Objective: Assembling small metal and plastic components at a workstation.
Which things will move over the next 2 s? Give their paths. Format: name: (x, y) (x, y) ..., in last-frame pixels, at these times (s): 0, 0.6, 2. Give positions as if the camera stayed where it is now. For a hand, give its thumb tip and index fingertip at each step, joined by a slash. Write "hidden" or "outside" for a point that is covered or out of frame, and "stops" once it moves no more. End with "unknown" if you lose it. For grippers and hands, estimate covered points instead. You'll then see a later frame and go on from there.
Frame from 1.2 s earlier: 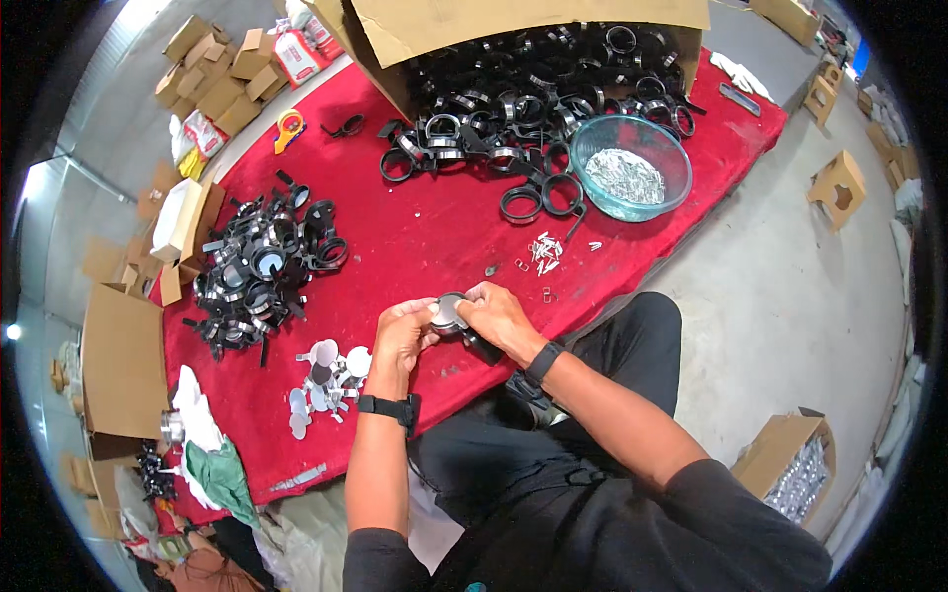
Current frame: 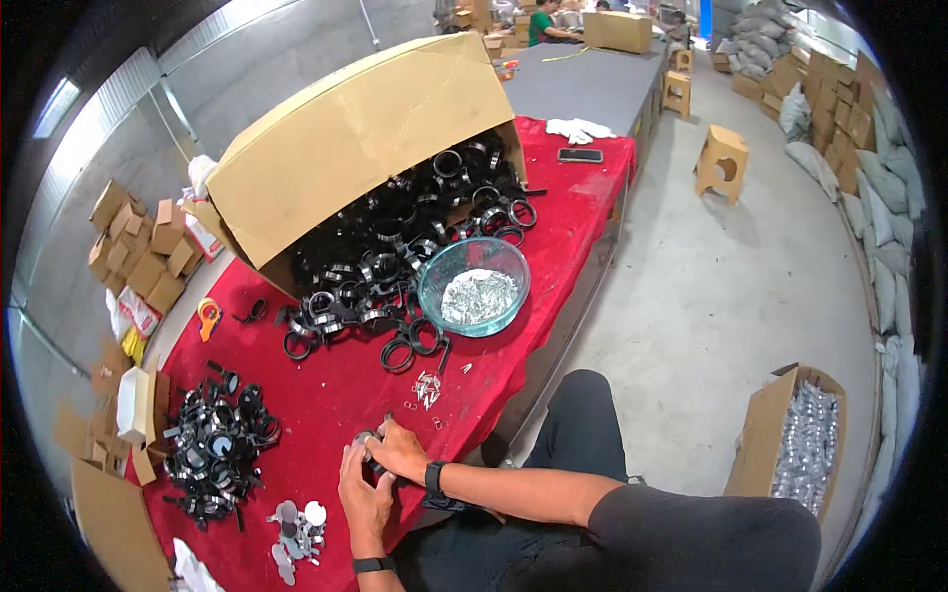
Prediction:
left hand: (390, 477)/(362, 447) (392, 463)/(362, 436) (388, 452)/(365, 428)
right hand: (367, 434)/(382, 431) (439, 421)/(441, 406) (391, 430)/(375, 423)

